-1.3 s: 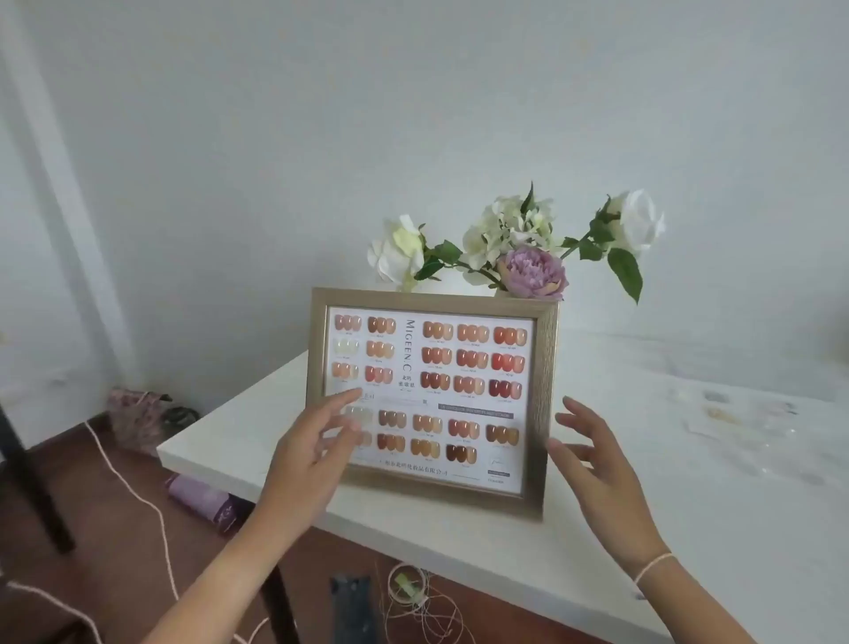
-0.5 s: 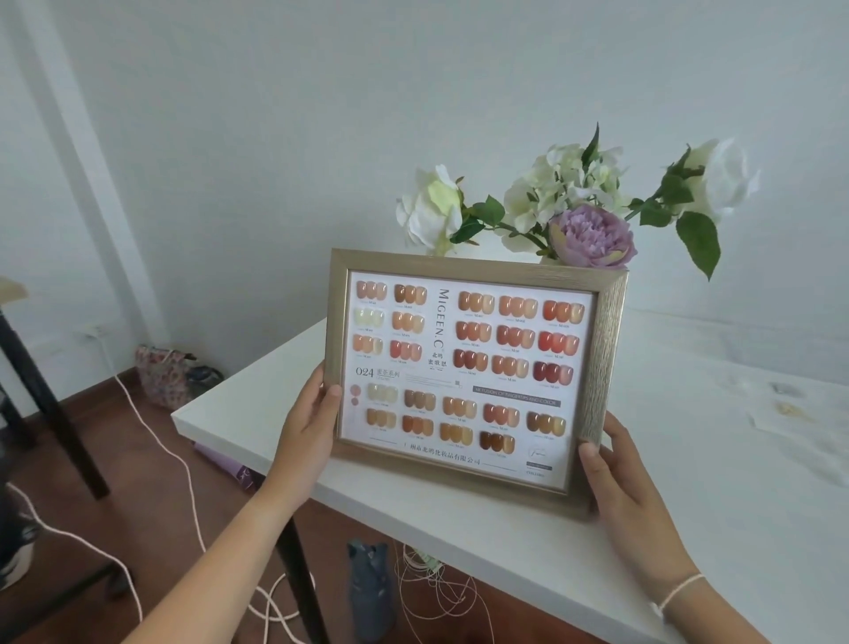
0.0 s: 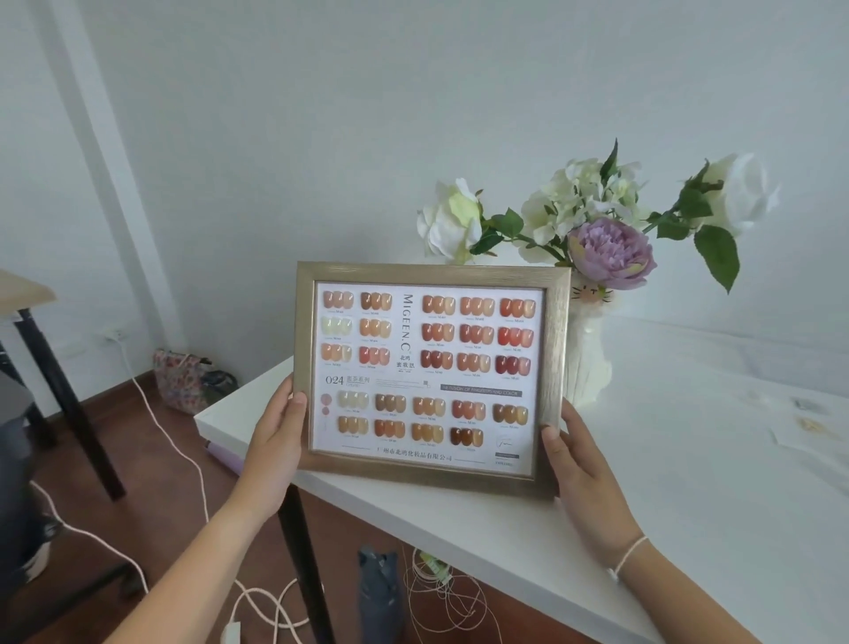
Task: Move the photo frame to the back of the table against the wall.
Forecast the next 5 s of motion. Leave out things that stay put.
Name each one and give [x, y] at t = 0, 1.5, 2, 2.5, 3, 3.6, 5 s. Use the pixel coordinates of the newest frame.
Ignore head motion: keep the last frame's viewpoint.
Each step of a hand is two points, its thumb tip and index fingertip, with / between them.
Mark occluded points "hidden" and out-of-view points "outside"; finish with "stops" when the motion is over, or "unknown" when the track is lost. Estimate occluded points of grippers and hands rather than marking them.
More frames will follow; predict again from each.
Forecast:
gold photo frame with nail color chart: [427, 376] [410, 272] [437, 273] [449, 273] [448, 274] [449, 275] [466, 302]
left hand: [304, 391]/[311, 363] [332, 292]/[345, 281] [366, 292]/[377, 279] [380, 292]/[391, 280] [378, 291]/[391, 295] [378, 293]/[389, 296] [459, 382]/[469, 373]
right hand: [543, 424]/[536, 385] [486, 296]/[484, 278] [509, 298]/[507, 282] [520, 298]/[523, 283] [518, 300]/[517, 305] [518, 300]/[522, 302] [591, 412]/[585, 403]

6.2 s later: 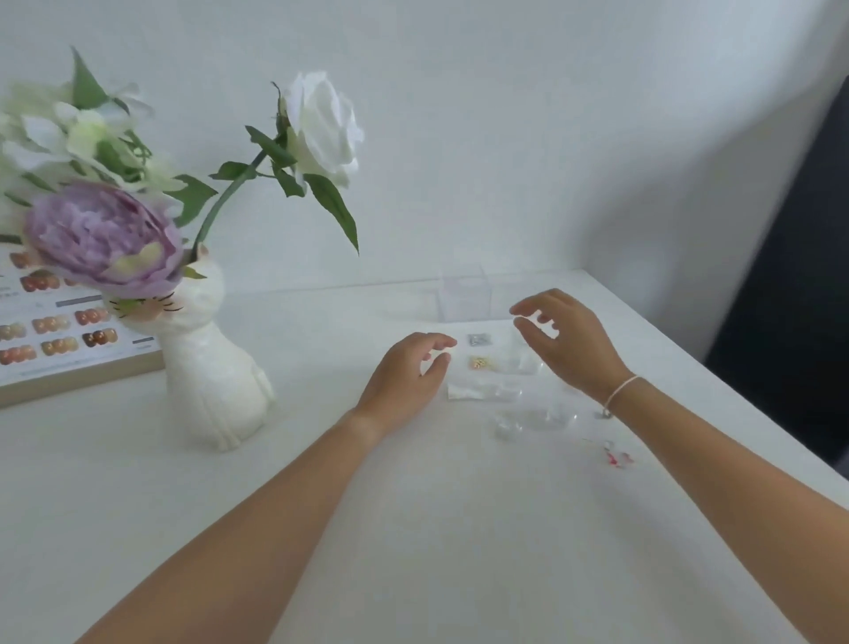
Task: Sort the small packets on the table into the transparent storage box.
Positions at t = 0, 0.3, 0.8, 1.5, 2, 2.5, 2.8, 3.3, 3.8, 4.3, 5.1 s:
small packet of silver beads: [479, 340] [479, 340] [479, 340] [476, 339] [475, 305] [490, 257] [471, 269] [462, 307] stops
small clear packet of pale beads: [447, 348] [447, 348] [447, 348] [443, 331] [455, 264] [460, 281] [451, 281] hidden hidden hidden hidden
small packet of gold beads: [479, 363] [479, 363] [479, 363] [479, 363] [479, 363] [479, 363] [479, 363] [479, 363] [479, 363] [480, 359] [482, 269]
small packet of white pearls: [466, 392] [466, 392] [466, 392] [466, 392] [466, 392] [466, 392] [466, 392] [466, 392] [466, 392] [457, 385] [453, 268]
left hand: [444, 355]/[457, 345] [440, 349]/[443, 336] [438, 351]/[443, 350] [434, 329]/[437, 338] [441, 256]/[450, 260] [450, 273]/[457, 279] [439, 276]/[447, 272] [461, 362]/[471, 359] [469, 393]/[471, 387] [450, 374]/[458, 381] [450, 262]/[452, 265]
right hand: [517, 320]/[510, 314] [482, 332]/[475, 319] [481, 339]/[476, 333] [483, 341]/[496, 330] [488, 298]/[481, 296] [512, 243]/[490, 246] [493, 253]/[478, 250] [483, 273]/[470, 272] [489, 373]/[486, 360] [492, 349]/[489, 358] [498, 251]/[481, 249]

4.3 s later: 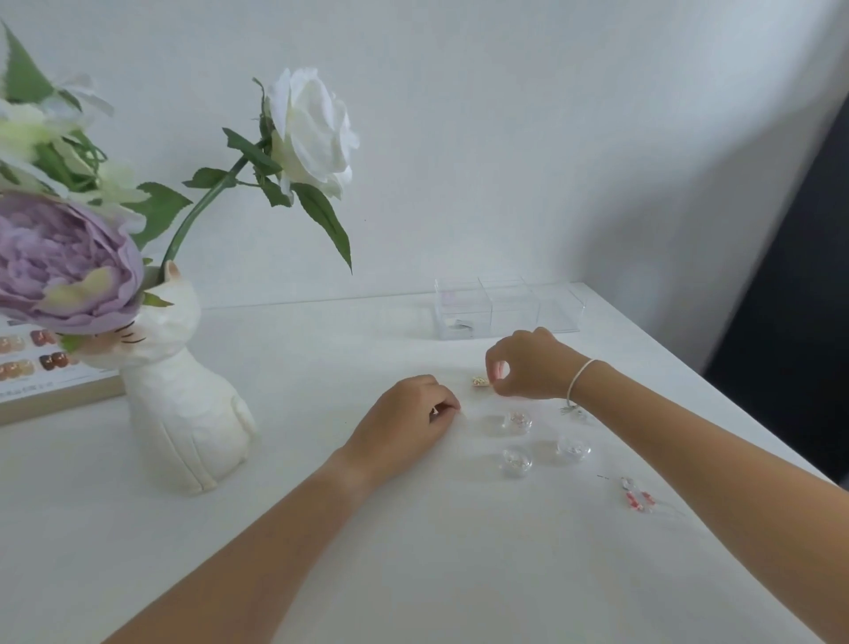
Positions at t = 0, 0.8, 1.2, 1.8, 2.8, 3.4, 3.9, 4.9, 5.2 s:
small packet of gold beads: [482, 384] [483, 285] [487, 275] [470, 280] [460, 323] stops
small packet of white pearls: [458, 414] [452, 284] [455, 275] [456, 319] hidden hidden hidden hidden hidden
small round clear jar: [517, 424] [517, 424] [517, 424] [517, 424] [517, 424] [518, 421] [516, 412] [493, 294] [492, 302]
small round clear jar: [535, 388] [535, 388] [535, 388] [535, 388] [535, 388] [541, 385] [545, 375] [545, 290] [539, 284]
left hand: [450, 403]/[458, 409] [449, 278]/[451, 281] [449, 267]/[454, 277] [448, 287]/[450, 297] [519, 412]/[528, 405] [526, 425]/[528, 414] [520, 416]/[524, 408] [494, 288]/[495, 286] [493, 296]/[489, 291]
right hand: [495, 373]/[491, 383] [501, 266]/[481, 263] [506, 258]/[497, 254] [485, 264]/[476, 266] [540, 383]/[530, 368] [534, 389]/[529, 377] [539, 378]/[536, 368] [538, 290]/[540, 287] [534, 284]/[537, 281]

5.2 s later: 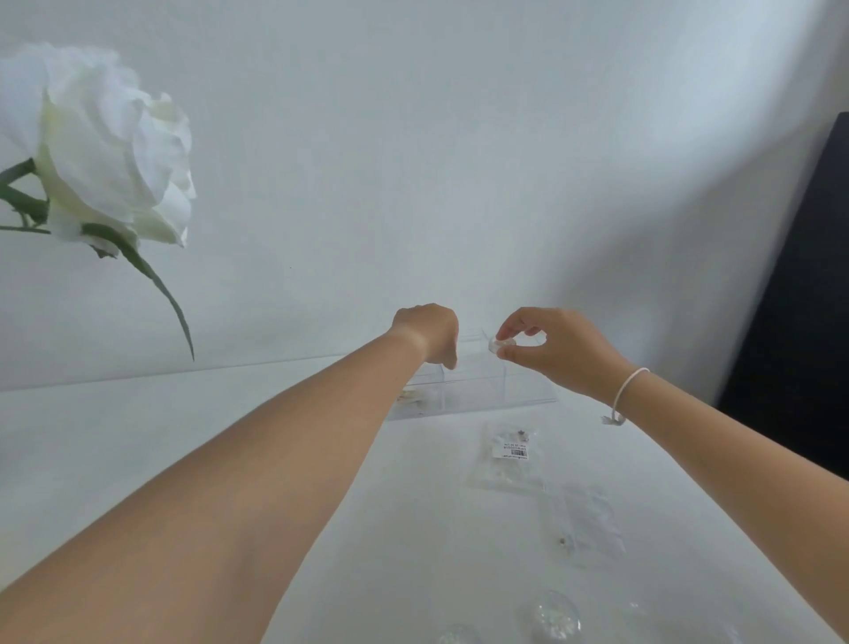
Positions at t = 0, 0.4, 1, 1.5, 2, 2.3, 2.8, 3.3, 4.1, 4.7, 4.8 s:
small round clear jar: [501, 345] [495, 343] [475, 347] [472, 368] [478, 374] hidden hidden hidden hidden hidden hidden
small round jar of white beads: [458, 636] [458, 636] [458, 636] [458, 636] [458, 636] [458, 636] outside [447, 557] [464, 370] [457, 380] [456, 390]
small round clear jar: [556, 617] [556, 617] [556, 617] [556, 617] [556, 617] [556, 617] [561, 622] [550, 507] [520, 345] [501, 340] [492, 338]
left hand: [449, 357]/[446, 350] [450, 362]/[446, 354] [397, 357]/[396, 345] [394, 367]/[394, 349] [391, 373]/[385, 347] [389, 427]/[385, 391] outside [457, 583]/[469, 565] [457, 370]/[459, 366] [463, 370]/[458, 367] [462, 351]/[460, 351]
right hand: [494, 347]/[498, 342] [487, 343]/[493, 339] [472, 344]/[472, 342] [466, 363]/[469, 358] [473, 344]/[468, 348] [502, 450]/[503, 450] outside/[534, 615] [538, 522]/[549, 521] [514, 341]/[522, 341] [494, 338]/[506, 339] [484, 336]/[496, 336]

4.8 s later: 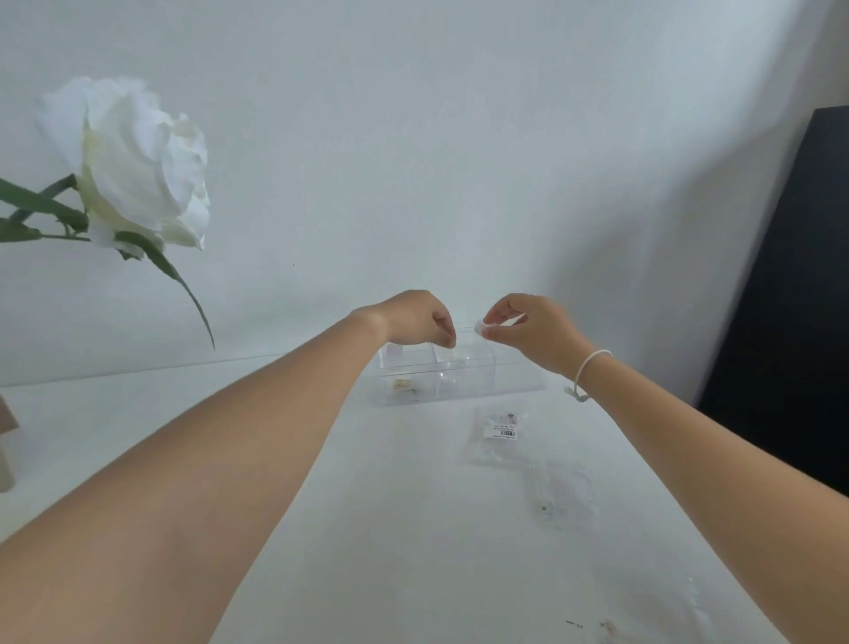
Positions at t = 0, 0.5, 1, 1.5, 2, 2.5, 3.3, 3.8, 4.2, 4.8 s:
small round clear jar: [483, 328] [468, 360] [467, 369] [472, 380] hidden hidden hidden hidden hidden hidden
clear bag with barcode label: [500, 432] [500, 432] [500, 432] [500, 432] [500, 432] [492, 434] [507, 311] [507, 321] [513, 380] [513, 380]
clear bag with small metal charms: [561, 494] [561, 494] [561, 494] [561, 494] [561, 494] [572, 488] [582, 368] [573, 332] [550, 330] [513, 343]
left hand: [455, 341]/[454, 341] [377, 363]/[376, 350] [379, 367]/[385, 352] [379, 369]/[385, 352] [441, 409]/[453, 385] [493, 460]/[494, 438] [479, 294]/[495, 273] [479, 299]/[491, 287] [476, 314]/[483, 303] [399, 354]/[393, 340]
right hand: [475, 326]/[486, 326] [465, 357]/[467, 354] [460, 370]/[468, 356] [458, 357]/[466, 357] [537, 437]/[541, 428] [557, 495]/[556, 459] [579, 361]/[582, 341] [579, 324]/[580, 303] [565, 308]/[552, 285] [506, 327]/[505, 310]

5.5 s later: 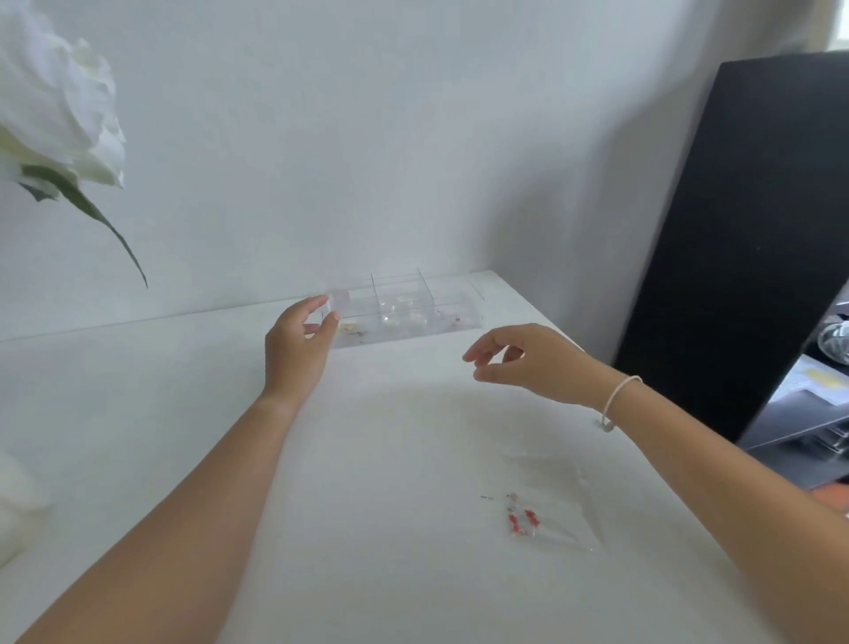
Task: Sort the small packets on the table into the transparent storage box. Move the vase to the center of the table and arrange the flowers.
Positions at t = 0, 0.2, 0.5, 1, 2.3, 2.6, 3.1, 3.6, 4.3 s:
clear bag with red charms: [548, 505] [548, 505] [548, 505] [529, 483] [460, 293] [460, 298] [453, 305] hidden hidden
left hand: [334, 312]/[326, 296] [338, 335]/[334, 316] [363, 401]/[358, 378] [373, 413]/[363, 390] [372, 405]/[366, 384] [373, 405]/[366, 385] [372, 404]/[364, 384] [342, 431]/[350, 427] outside
right hand: [470, 372]/[465, 364] [491, 421]/[487, 405] [521, 497]/[507, 449] [517, 477]/[525, 464] [440, 273]/[449, 271] [447, 269]/[454, 272] [462, 271]/[458, 274] [386, 344]/[383, 335] outside/[4, 464]

